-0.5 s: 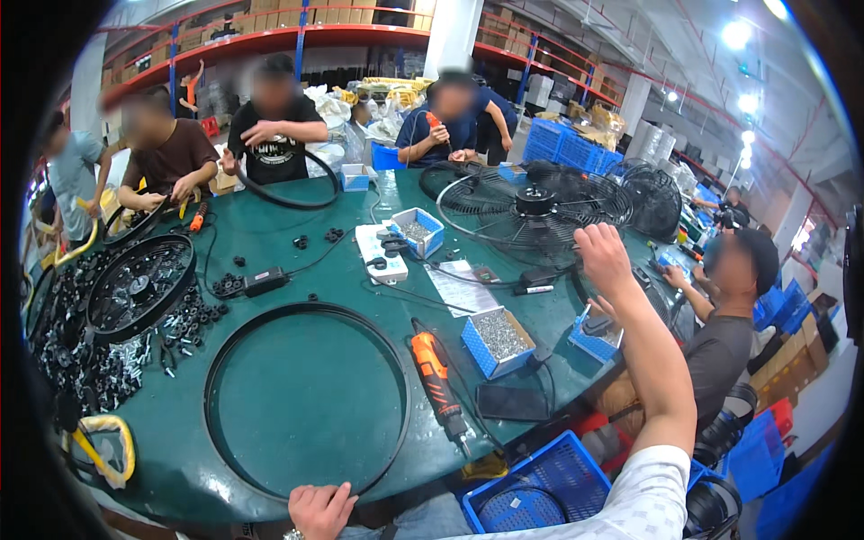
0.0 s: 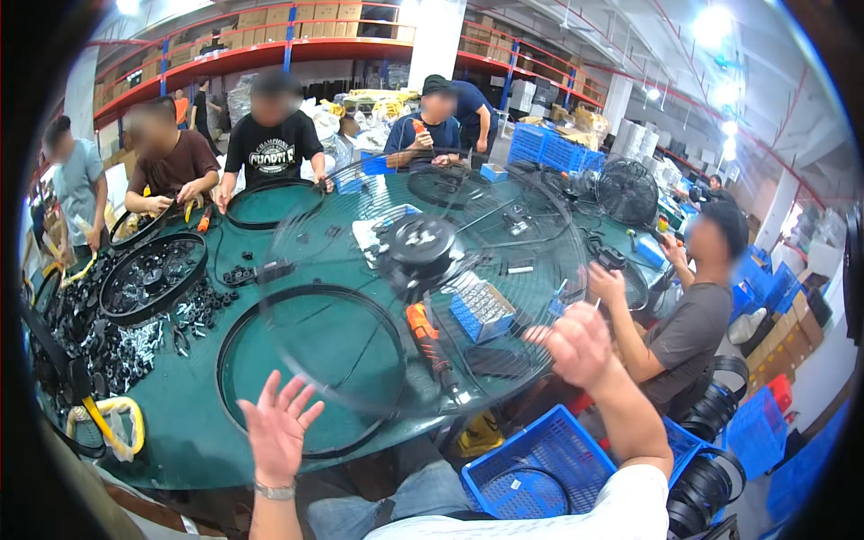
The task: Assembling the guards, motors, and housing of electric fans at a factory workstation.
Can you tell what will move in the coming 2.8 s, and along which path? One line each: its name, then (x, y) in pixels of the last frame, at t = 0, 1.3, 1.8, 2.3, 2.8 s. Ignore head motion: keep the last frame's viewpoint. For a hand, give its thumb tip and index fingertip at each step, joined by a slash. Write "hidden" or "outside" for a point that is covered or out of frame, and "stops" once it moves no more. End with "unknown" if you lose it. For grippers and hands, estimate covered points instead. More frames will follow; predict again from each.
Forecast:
black wire fan guard with motor: (421, 256) (284, 286) (306, 305) (289, 409) (278, 419)
left hand: (245, 401)/(280, 370) (290, 501)/(199, 427) (242, 433)/(303, 406) (197, 420)/(238, 388) (215, 418)/(247, 386)
right hand: (541, 340)/(548, 334) (412, 320)/(403, 319) (430, 329)/(418, 327) (410, 365)/(394, 363) (393, 315)/(386, 310)

